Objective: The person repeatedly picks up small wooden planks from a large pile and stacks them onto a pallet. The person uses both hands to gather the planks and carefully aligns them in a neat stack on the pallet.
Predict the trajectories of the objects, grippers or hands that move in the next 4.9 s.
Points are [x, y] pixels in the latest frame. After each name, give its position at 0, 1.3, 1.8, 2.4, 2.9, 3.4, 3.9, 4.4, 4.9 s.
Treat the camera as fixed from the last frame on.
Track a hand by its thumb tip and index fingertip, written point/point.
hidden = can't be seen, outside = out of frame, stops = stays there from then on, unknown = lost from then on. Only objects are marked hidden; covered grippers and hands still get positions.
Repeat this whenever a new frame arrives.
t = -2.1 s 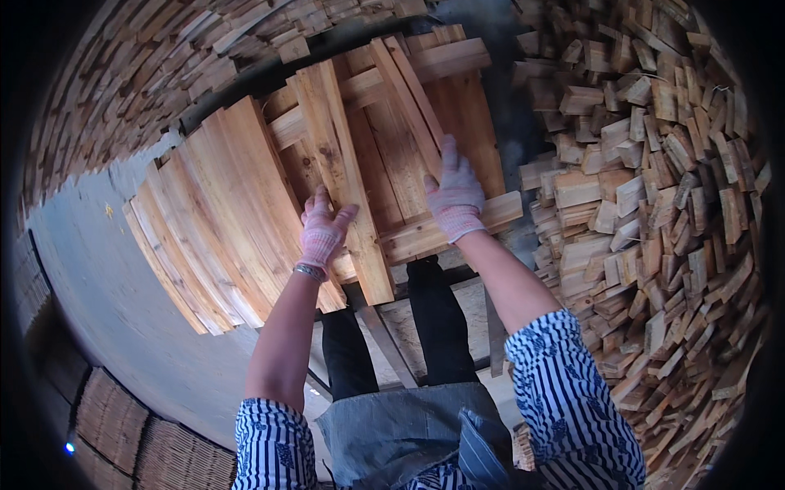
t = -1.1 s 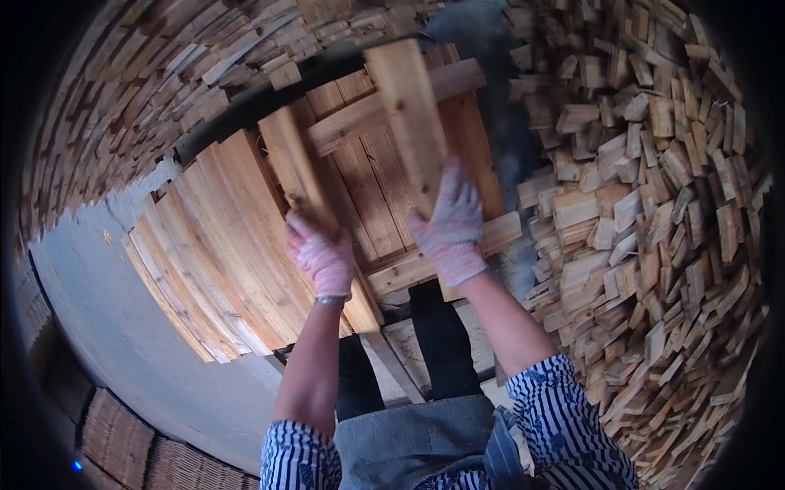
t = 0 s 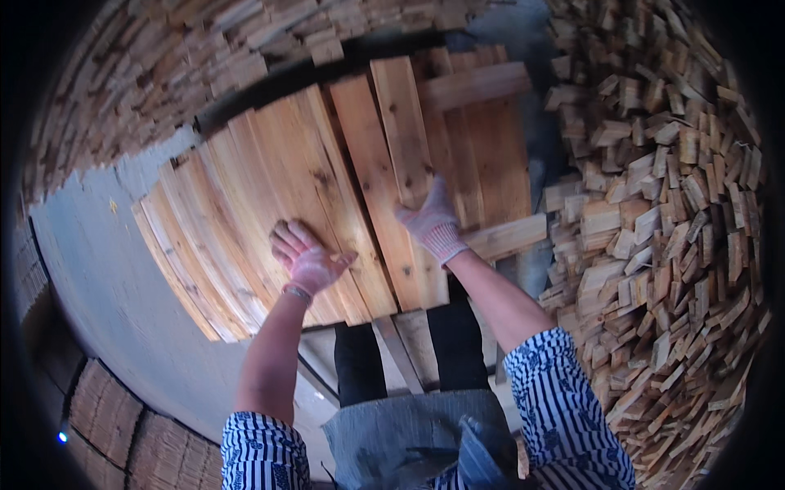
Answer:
wooden plank with dark knots: [413, 178] [474, 222] [474, 222] [474, 222] [474, 222] [474, 222] [474, 222] hidden hidden
reddish wooden plank: [374, 190] [426, 229] hidden hidden hidden hidden hidden hidden hidden
left hand: [348, 255]/[286, 222] [365, 330]/[369, 333] unknown
right hand: [390, 214]/[420, 183] [480, 398]/[494, 373] unknown

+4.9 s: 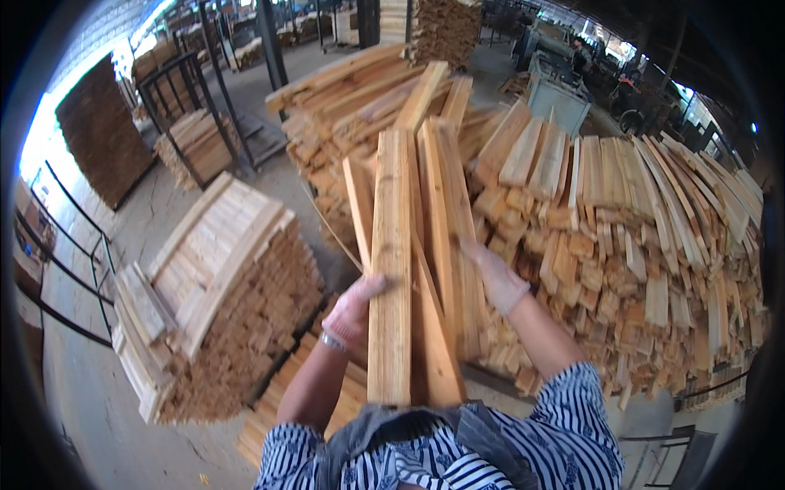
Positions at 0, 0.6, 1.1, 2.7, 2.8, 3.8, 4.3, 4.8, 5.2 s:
large bundle of wooden planks: [411, 257] [377, 355] [367, 435] [318, 420] [318, 418] [320, 416] [324, 419] [331, 416] [337, 411]
narrow wooden plank: [418, 100] [328, 262] stops
left hand: [390, 278]/[406, 260] [369, 411]/[369, 384] [333, 442]/[345, 431] [335, 419]/[308, 432] [335, 418]/[307, 431] [336, 418]/[308, 431] [338, 417]/[310, 432] [333, 424]/[330, 433] [336, 422]/[329, 430]
right hand: [457, 250]/[448, 249] [379, 354]/[373, 309] [353, 416]/[360, 417] [356, 379]/[357, 359] [355, 371]/[358, 354] [349, 387]/[345, 361] [363, 370]/[360, 350] [332, 418]/[337, 396] [337, 415]/[337, 391]

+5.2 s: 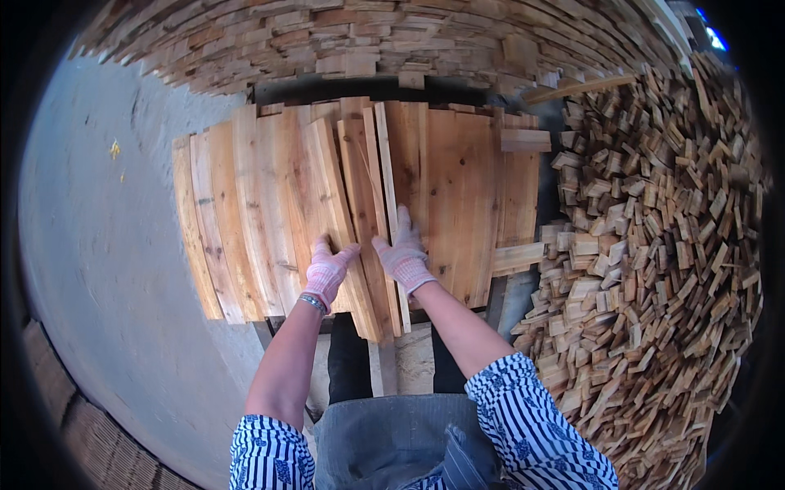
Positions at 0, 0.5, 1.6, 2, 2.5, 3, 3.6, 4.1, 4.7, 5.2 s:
large bundle of wooden planks: [362, 220] [321, 230] [312, 231] [303, 233] [307, 234] hidden hidden hidden hidden hidden
orange-toned wooden planks: hidden [373, 212] [515, 197] [499, 184] [509, 192] [527, 187] stops
brown wooden plank: hidden hidden hidden hidden hidden [487, 211] [504, 199] [515, 199] [509, 199] [509, 199]
narrow wooden plank: [583, 87] [583, 87] [583, 87] [583, 87] [583, 87] [583, 87] [583, 87] [583, 87] [582, 85] [572, 138]
left hand: [358, 246]/[328, 236] [292, 270]/[286, 257] [335, 243]/[301, 240] [328, 250]/[293, 241] [326, 250]/[299, 241] [508, 233]/[477, 197] [423, 162]/[377, 146] [432, 164]/[375, 150] [425, 170]/[360, 149] [429, 165]/[370, 143]
right hand: [372, 241]/[405, 208] [328, 257]/[369, 212] [516, 207]/[517, 197] [475, 200]/[498, 181] [491, 190]/[516, 177] [501, 248]/[522, 206] [506, 218]/[531, 199] [532, 191]/[544, 174] [596, 81]/[596, 79] [590, 163]/[590, 162]

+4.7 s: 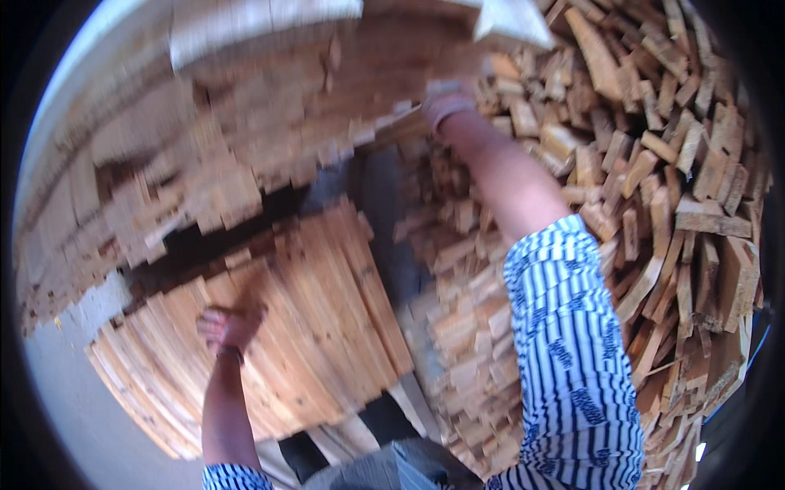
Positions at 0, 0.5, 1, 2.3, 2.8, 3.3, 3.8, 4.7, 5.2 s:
narrow wooden plank: [417, 116] [395, 217] [391, 279] [383, 294] stops
left hand: [262, 309]/[203, 310] [261, 306]/[204, 309] [262, 305]/[207, 307] [217, 339]/[215, 326] [291, 435]/[276, 410] [301, 440]/[291, 427] [372, 489]/[387, 486] outside outside
right hand: [435, 100]/[438, 96] [432, 246]/[437, 237] [403, 332]/[420, 312] [358, 402]/[362, 377] unknown

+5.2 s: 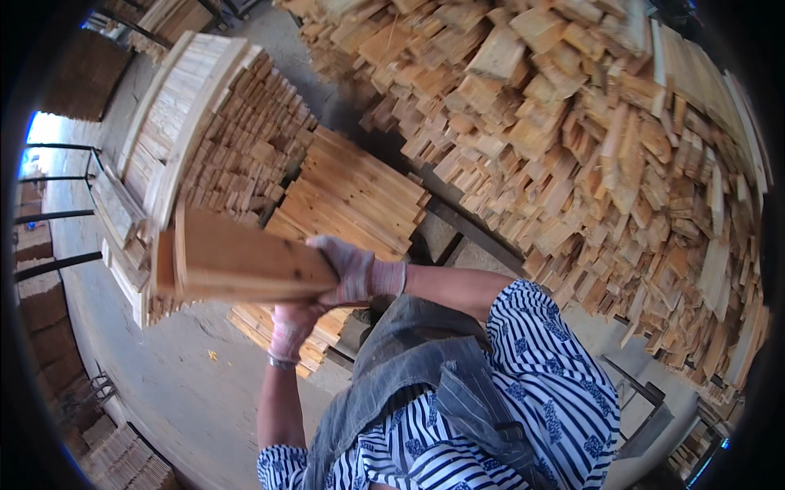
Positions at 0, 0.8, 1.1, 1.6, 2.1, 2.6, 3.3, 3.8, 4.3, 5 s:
small bundle of wooden planks: [245, 263] [275, 255] [300, 304] [320, 334] [333, 347] [351, 362] [350, 348] [350, 349] [359, 340] [358, 345]
pair of pale wooden planks: hidden [310, 229] [428, 271] [418, 263] [417, 265] [414, 264] [391, 242] [364, 234] [340, 237] [348, 247]
left hand: [326, 292]/[315, 267] [319, 287]/[313, 276] [302, 314]/[304, 310] [311, 340]/[317, 335] [323, 351]/[328, 347] [334, 363]/[344, 361] [338, 353]/[346, 344] [338, 353]/[346, 343] [341, 352]/[349, 343] [344, 351]/[355, 343]
right hand: [316, 303]/[302, 253] [336, 284]/[333, 263] [416, 273]/[415, 275] [410, 257]/[409, 257] [413, 256]/[410, 257] [412, 253]/[410, 253] [391, 254]/[396, 239] [376, 259]/[378, 241] [355, 252]/[352, 221] [382, 155]/[390, 147]

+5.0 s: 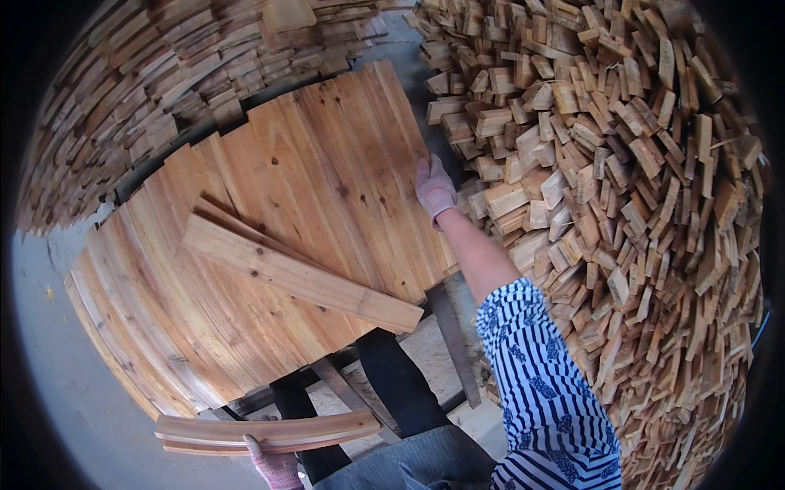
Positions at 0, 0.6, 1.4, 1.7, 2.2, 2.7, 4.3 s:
small bundle of wooden planks: [267, 434] [247, 433] [166, 410] [208, 401] [212, 387] [217, 387] hidden
pair of pale wooden planks: [300, 272] [300, 272] [276, 264] [294, 249] [326, 267] [387, 307] [461, 348]
left hand: [244, 438]/[256, 422] [238, 441]/[245, 423] [234, 429]/[202, 416] [208, 403]/[188, 385] [214, 384]/[207, 369] [213, 390]/[203, 371] [285, 401]/[275, 381]
right hand: [423, 160]/[434, 157] [418, 166]/[429, 164] [324, 301]/[333, 241] [328, 286]/[335, 237] [368, 293]/[359, 245] [422, 311]/[404, 281] [438, 457]/[447, 419]

